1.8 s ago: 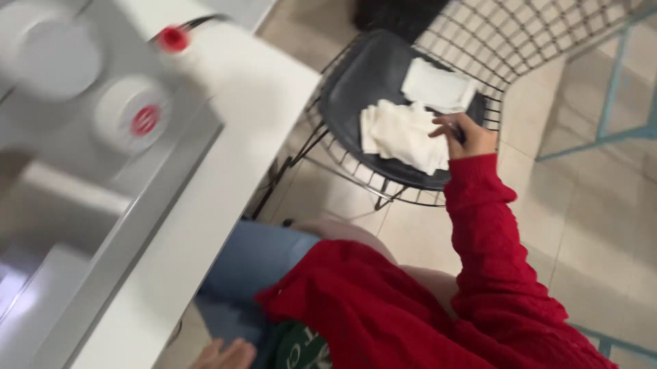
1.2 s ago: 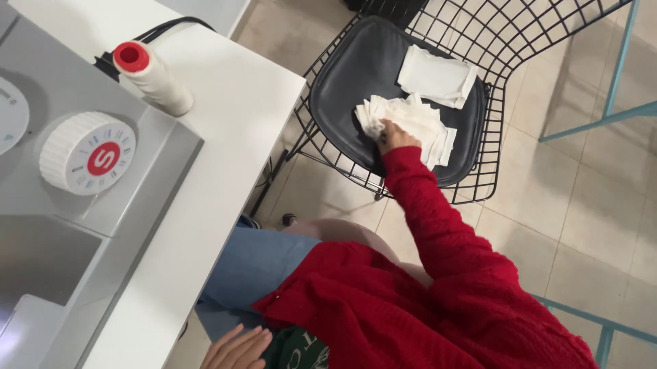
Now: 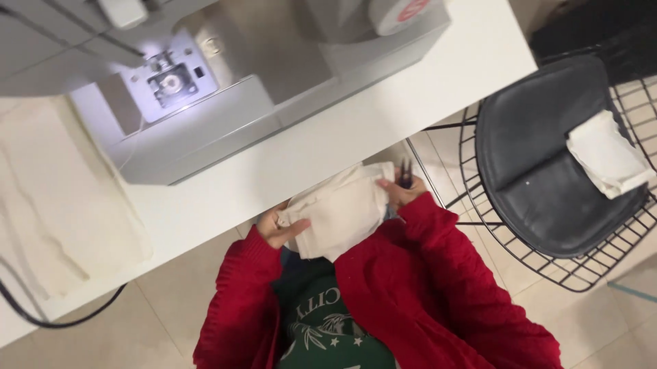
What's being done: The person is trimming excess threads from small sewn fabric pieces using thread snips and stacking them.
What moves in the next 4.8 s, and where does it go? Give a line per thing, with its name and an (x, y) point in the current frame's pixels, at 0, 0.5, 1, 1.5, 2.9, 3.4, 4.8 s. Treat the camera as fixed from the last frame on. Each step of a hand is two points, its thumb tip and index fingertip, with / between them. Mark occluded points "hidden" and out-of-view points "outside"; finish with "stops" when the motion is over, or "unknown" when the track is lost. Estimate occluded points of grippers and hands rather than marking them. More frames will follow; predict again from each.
black thread snips: (406, 174) (421, 179) (338, 261) (342, 266) (400, 182) (375, 185) (357, 228)
loose stack of cream fabric pieces: (337, 210) (343, 209) (326, 195) stops
sewn white fabric piece: hidden hidden (350, 219) (355, 218) (341, 231) (336, 220) (344, 225)
left hand: (307, 226)/(300, 205) (296, 198)/(286, 205) (315, 241)/(312, 237) (319, 248)/(317, 243) (297, 243)/(300, 247) (305, 218)/(303, 203) (338, 217)/(342, 212)
right hand: (380, 185)/(390, 178) (393, 180)/(398, 172) (346, 245)/(336, 278) (350, 250)/(338, 280) (385, 185)/(376, 175) (348, 192)/(355, 182) (351, 230)/(354, 236)

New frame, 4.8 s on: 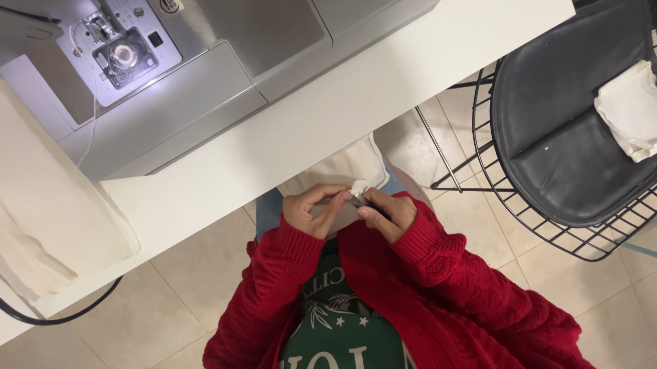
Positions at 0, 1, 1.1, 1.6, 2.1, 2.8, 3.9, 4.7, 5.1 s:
black thread snips: (366, 205) (365, 200) (365, 201) (411, 187) (412, 197) (403, 227) (366, 229) stops
sewn white fabric piece: (352, 203) (353, 201) (353, 201) (354, 218) (333, 213) (351, 232) (350, 200) (350, 186) (349, 183)
left hand: (345, 194)/(350, 189) (345, 196)/(352, 192) (346, 196)/(352, 192) (323, 198)/(333, 192) (284, 209)/(295, 205) (347, 221)/(344, 224) (338, 217)/(342, 210) (341, 217)/(346, 210) (343, 219)/(346, 208)
right hand: (360, 207)/(363, 213) (364, 203)/(367, 221) (365, 201)/(368, 222) (392, 213)/(374, 175) (368, 212)/(370, 201) (363, 231)/(368, 206) (357, 237)/(359, 240) (358, 235)/(360, 245) (360, 234)/(363, 247)

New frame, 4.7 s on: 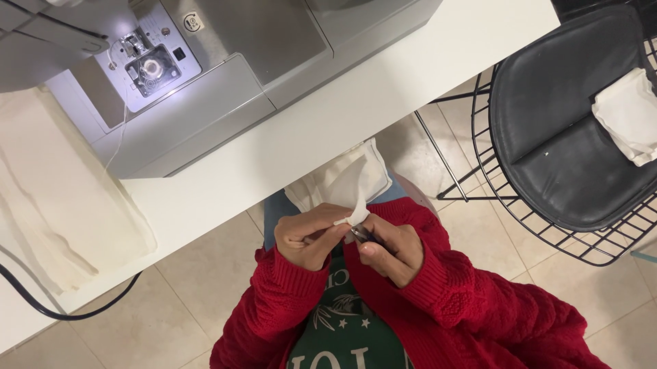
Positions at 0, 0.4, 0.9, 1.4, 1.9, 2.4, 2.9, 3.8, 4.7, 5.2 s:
black thread snips: (364, 236) (367, 235) (366, 235) (365, 234) (365, 236) (366, 235) (425, 177) (408, 208) (374, 224) (379, 223)
sewn white fabric piece: (351, 195) (350, 192) (352, 193) (356, 194) (357, 194) (357, 194) (345, 233) (378, 233) (361, 203) (360, 202)
left hand: (342, 225)/(347, 218) (345, 227)/(347, 216) (346, 228)/(348, 219) (346, 229)/(352, 218) (347, 228)/(353, 217) (348, 229)/(356, 217) (304, 216)/(313, 224) (358, 217)/(360, 220) (336, 228)/(340, 212) (341, 226)/(348, 214)
right hand: (360, 242)/(362, 253) (362, 241)/(365, 254) (363, 239)/(362, 256) (367, 237)/(365, 259) (368, 239)/(365, 260) (371, 239)/(368, 260) (410, 203)/(399, 157) (371, 217)/(373, 216) (360, 235)/(368, 227) (362, 231)/(371, 233)

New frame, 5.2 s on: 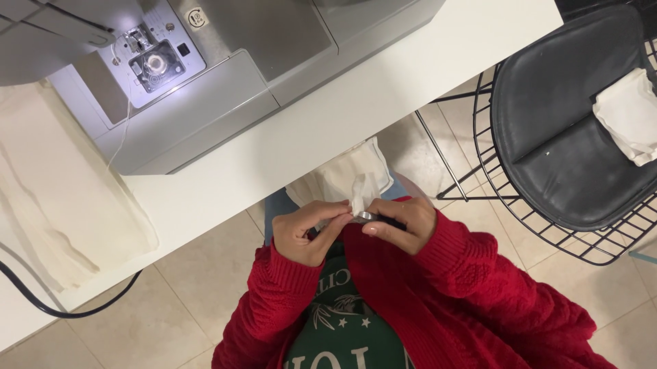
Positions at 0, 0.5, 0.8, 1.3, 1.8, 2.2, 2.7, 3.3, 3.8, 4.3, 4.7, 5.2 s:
black thread snips: (380, 219) (379, 219) (433, 190) (430, 201) (416, 199) (437, 196) (463, 199) outside outside (599, 180) (521, 175) (365, 217)
small stack of white fabric pieces: (627, 116) (627, 116) (627, 116) (627, 116) (627, 116) (627, 116) (627, 116) (627, 116) (627, 116) outside (585, 161) (567, 159)
sewn white fabric piece: (360, 198) (359, 197) (361, 205) (366, 243) (338, 231) (342, 230) (406, 235) outside (632, 155) (639, 154) (576, 161) (565, 158)
left hand: (342, 222)/(348, 210) (341, 222)/(348, 216) (331, 219)/(337, 213) (308, 242)/(343, 213) (293, 210)/(304, 202) (265, 215)/(276, 209) (285, 215)/(294, 208) (383, 210)/(382, 186) (389, 204)/(387, 184) (357, 210)/(359, 186) (293, 207)/(271, 191) (318, 200)/(304, 201)
right hand: (362, 227)/(371, 229) (363, 224)/(374, 234) (396, 211)/(392, 186) (388, 209)/(389, 201) (383, 209)/(385, 191) (404, 207)/(407, 202) (438, 193)/(430, 200) outside outside (576, 160)/(576, 142) (525, 167)/(517, 144) (376, 195)/(347, 212)

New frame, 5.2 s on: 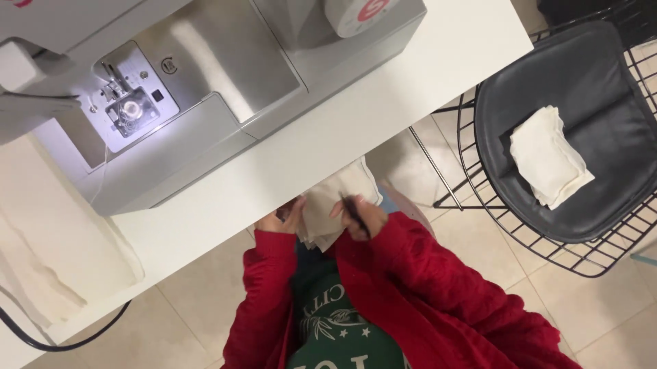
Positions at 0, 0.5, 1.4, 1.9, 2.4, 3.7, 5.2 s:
black thread snips: (353, 212) (334, 224) (336, 226) (335, 226) hidden (398, 205) (361, 211)
sewn white fabric piece: (337, 203) (350, 187) (350, 186) (351, 188) (348, 192) (353, 212) (334, 213)
left hand: (305, 197)/(291, 198) (312, 204)/(309, 199) (313, 205)/(315, 203) (318, 210)/(318, 206) (313, 210)/(316, 207) (336, 203)/(338, 199) (335, 205)/(340, 205)
right hand: (363, 191)/(335, 208) (337, 209)/(322, 226) (338, 213)/(326, 233) (339, 213)/(332, 234) (347, 225)/(344, 231) (400, 194)/(380, 201) (362, 206)/(368, 228)

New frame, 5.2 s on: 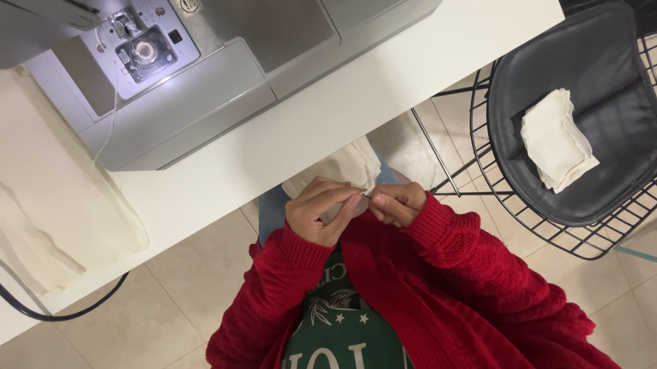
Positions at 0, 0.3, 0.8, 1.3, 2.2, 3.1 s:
black thread snips: (374, 200) (407, 202) (432, 190) (414, 183) (374, 236) (460, 175)
sewn white fabric piece: (354, 200) (356, 196) (356, 206) (360, 229) (364, 204) (368, 219)
left hand: (355, 192)/(362, 192) (348, 193)/(355, 191) (308, 205)/(340, 200) (349, 210)/(351, 209) (350, 221)/(362, 218) (336, 228)/(339, 226)
right hand: (375, 195)/(380, 218) (385, 203)/(388, 206) (384, 199)/(389, 190) (394, 204)/(383, 191) (382, 224)/(376, 254) (433, 198)/(418, 181)

